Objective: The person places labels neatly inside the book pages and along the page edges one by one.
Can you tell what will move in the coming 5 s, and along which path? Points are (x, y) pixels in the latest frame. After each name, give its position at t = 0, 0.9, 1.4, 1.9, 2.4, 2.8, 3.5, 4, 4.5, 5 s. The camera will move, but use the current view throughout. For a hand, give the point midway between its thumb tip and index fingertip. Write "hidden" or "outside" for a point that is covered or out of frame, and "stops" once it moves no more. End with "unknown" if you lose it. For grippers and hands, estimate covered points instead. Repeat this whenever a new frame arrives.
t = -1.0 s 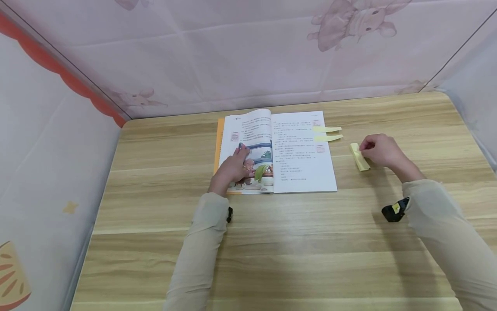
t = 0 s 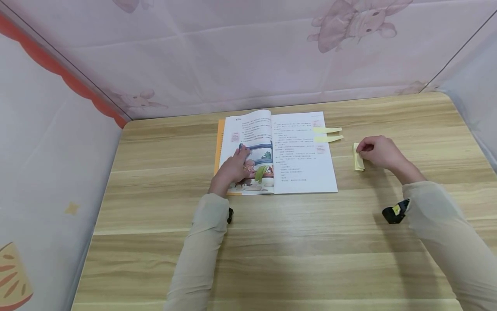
right hand: (355, 153) (355, 153) (356, 151) (356, 151) (357, 149) (356, 149) (352, 154) (355, 152) (357, 148) (361, 142)

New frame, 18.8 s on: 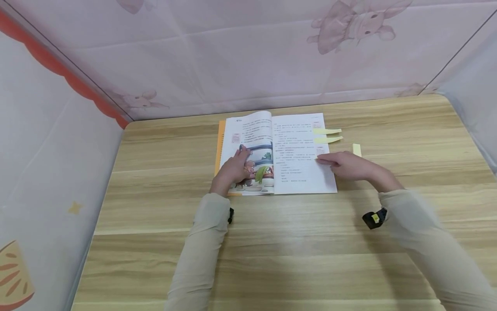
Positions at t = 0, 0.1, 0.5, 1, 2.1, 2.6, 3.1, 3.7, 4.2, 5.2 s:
right hand: (321, 161) (319, 163) (327, 163) (333, 161) (356, 146) (361, 146) (357, 152) (353, 155) stops

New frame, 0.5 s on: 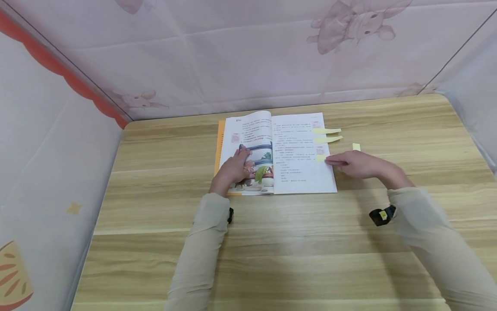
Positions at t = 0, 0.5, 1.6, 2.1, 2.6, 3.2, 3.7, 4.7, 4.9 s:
yellow sticky label pad: (356, 148) (356, 148) (356, 148) (356, 148) (356, 148) (357, 158) stops
right hand: (327, 163) (332, 161) (356, 146) (361, 146) (356, 152) (353, 155) stops

